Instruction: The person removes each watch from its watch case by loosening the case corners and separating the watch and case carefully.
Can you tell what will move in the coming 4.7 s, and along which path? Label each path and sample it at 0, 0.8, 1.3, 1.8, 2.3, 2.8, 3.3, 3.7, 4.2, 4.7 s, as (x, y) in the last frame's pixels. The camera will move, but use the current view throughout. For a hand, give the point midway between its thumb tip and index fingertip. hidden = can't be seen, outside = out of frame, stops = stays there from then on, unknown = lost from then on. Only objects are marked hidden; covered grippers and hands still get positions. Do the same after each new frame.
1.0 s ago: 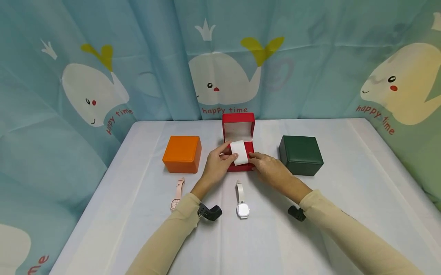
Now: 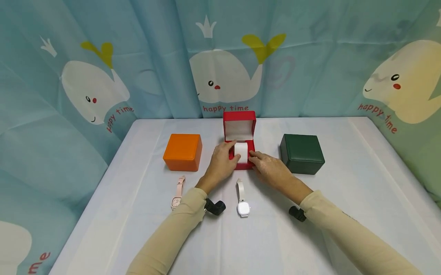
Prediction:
right hand: (252, 164) (252, 164) (252, 166) (250, 166) (251, 168) (249, 164) (244, 129) (243, 117) (244, 120) (244, 124)

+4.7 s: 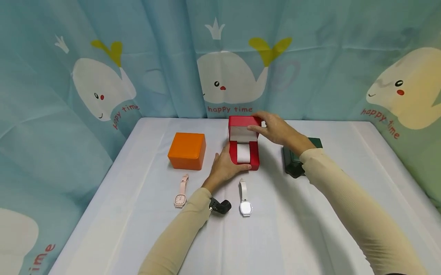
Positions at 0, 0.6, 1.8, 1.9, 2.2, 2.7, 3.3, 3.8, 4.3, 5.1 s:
right hand: (248, 124) (249, 129) (251, 137) (251, 138) (251, 140) (251, 144) (251, 150) (252, 152) (252, 154) (252, 159)

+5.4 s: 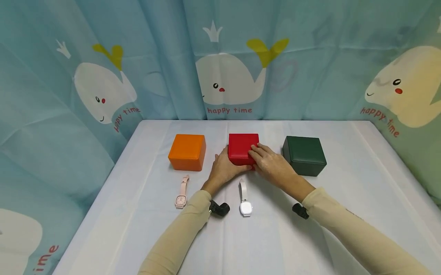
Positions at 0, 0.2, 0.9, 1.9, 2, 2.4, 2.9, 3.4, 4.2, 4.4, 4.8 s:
left hand: (242, 155) (242, 152) (241, 149) (256, 143) (265, 144) (290, 152) (294, 160) (292, 162) stops
right hand: (252, 160) (252, 160) (254, 171) (300, 149) (302, 149) (309, 147) (306, 153) (304, 153) stops

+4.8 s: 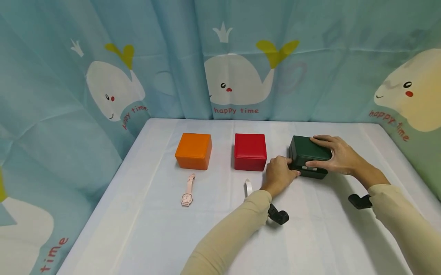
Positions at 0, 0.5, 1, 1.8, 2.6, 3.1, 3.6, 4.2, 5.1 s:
green watch box: (309, 157) (310, 157) (311, 156) (311, 152) (312, 148) stops
right hand: (310, 151) (310, 148) (312, 145) (317, 131) (326, 122) (324, 123) (319, 151) (312, 154) (312, 158)

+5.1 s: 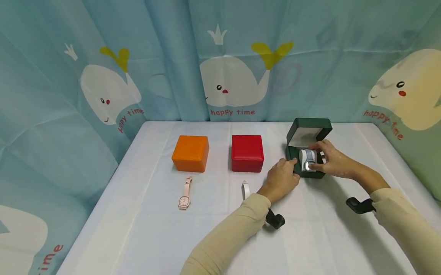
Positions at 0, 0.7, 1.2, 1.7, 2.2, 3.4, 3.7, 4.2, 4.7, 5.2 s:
blue-gray watch: (310, 163) (311, 162) (313, 158) (311, 163) (305, 172) (302, 186) stops
white watch cushion: (305, 159) (306, 158) (308, 153) (305, 157) (300, 166) (295, 184) stops
left hand: (297, 168) (298, 169) (297, 170) (291, 163) (300, 168) (301, 187) (299, 188) stops
right hand: (309, 158) (310, 160) (315, 155) (314, 156) (306, 164) (299, 181) (297, 184) stops

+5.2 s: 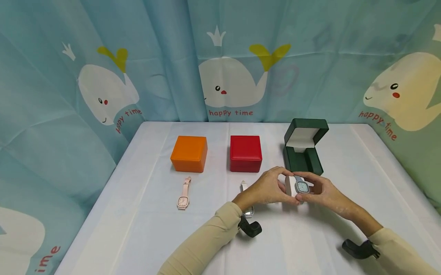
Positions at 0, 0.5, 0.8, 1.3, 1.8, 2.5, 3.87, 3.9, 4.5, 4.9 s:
blue-gray watch: (302, 186) (301, 190) (300, 190) (299, 189) (300, 188) (306, 193) (315, 206) stops
left hand: (296, 190) (295, 192) (294, 192) (292, 192) (291, 192) (290, 186) (288, 181) (289, 182) (291, 183) (294, 186)
right hand: (296, 185) (297, 182) (298, 182) (298, 181) (299, 181) (304, 184) (314, 196) (314, 196) (316, 189) (308, 183)

